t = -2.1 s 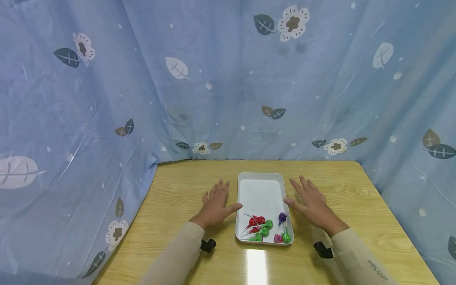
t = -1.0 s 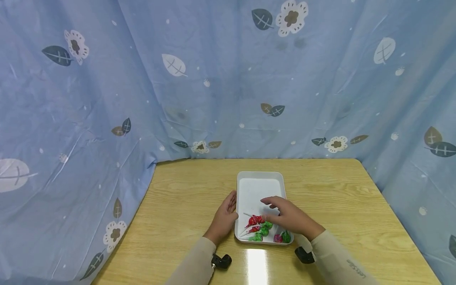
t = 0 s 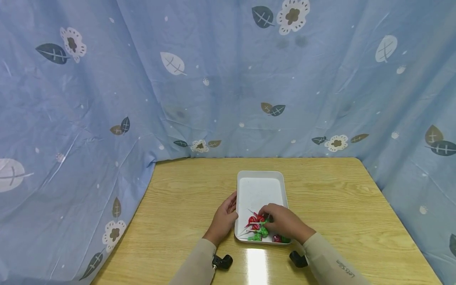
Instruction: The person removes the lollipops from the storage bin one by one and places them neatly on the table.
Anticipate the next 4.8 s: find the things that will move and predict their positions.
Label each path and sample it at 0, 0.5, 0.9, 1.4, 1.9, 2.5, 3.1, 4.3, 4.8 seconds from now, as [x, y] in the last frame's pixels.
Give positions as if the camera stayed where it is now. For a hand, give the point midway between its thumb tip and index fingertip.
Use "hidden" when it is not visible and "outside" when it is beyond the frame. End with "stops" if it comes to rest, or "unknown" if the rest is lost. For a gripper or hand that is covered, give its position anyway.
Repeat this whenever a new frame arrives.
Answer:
green lollipop: [269, 219] [270, 218] [271, 213] [273, 206] [275, 204] [292, 195] [296, 189] [306, 182] [305, 181]
right hand: [263, 223] [262, 222] [264, 217] [265, 208] [270, 206] [282, 196] [295, 188] [308, 181] [306, 181]

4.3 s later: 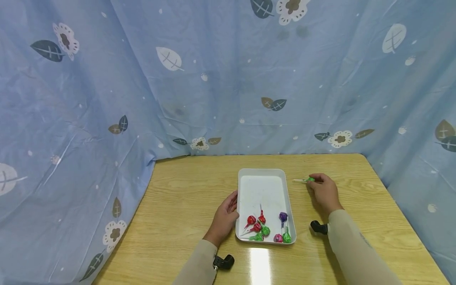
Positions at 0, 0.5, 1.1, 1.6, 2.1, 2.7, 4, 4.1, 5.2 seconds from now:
right hand: [311, 179] [309, 178] [309, 178] [314, 177] [311, 173] [288, 178] [250, 207] [249, 208] [249, 223]

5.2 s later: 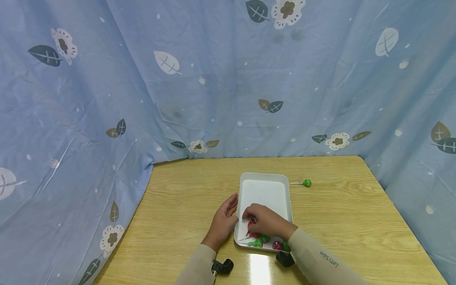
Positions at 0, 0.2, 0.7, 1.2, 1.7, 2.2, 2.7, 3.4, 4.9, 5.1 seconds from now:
red lollipop: [252, 224] [251, 225] [249, 220] [250, 210] [258, 201] [270, 194] [282, 188] [298, 186] [309, 189] [309, 189]
right hand: [248, 226] [248, 228] [247, 224] [248, 214] [254, 204] [268, 196] [281, 189] [297, 186] [310, 188] [310, 189]

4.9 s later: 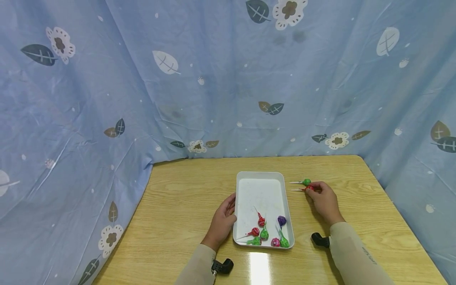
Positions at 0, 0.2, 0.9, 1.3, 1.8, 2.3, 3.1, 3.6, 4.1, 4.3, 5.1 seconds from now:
right hand: [310, 188] [310, 188] [311, 189] [312, 189] [313, 189] [314, 188] [304, 185] [288, 189] [276, 195] [273, 197] [257, 213]

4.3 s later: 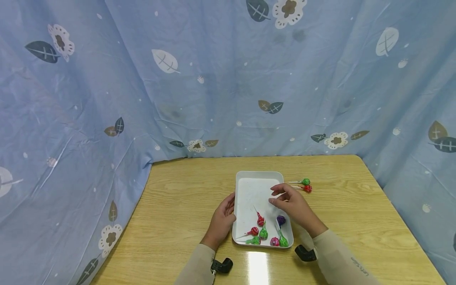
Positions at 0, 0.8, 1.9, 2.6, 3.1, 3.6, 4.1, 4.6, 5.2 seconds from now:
red lollipop: [261, 221] [261, 221] [261, 218] [259, 211] [260, 209] [267, 205] [276, 197] [286, 194] [298, 194]
right hand: [272, 196] [256, 212] [256, 222] [255, 212] [258, 212] [264, 208] [275, 199] [286, 195] [298, 193]

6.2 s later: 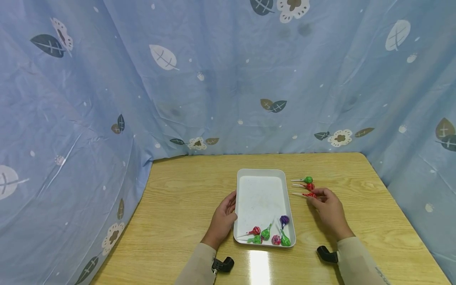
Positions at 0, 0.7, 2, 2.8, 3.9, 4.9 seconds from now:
right hand: [312, 195] [315, 193] [317, 191] [296, 194] [265, 212] [252, 235]

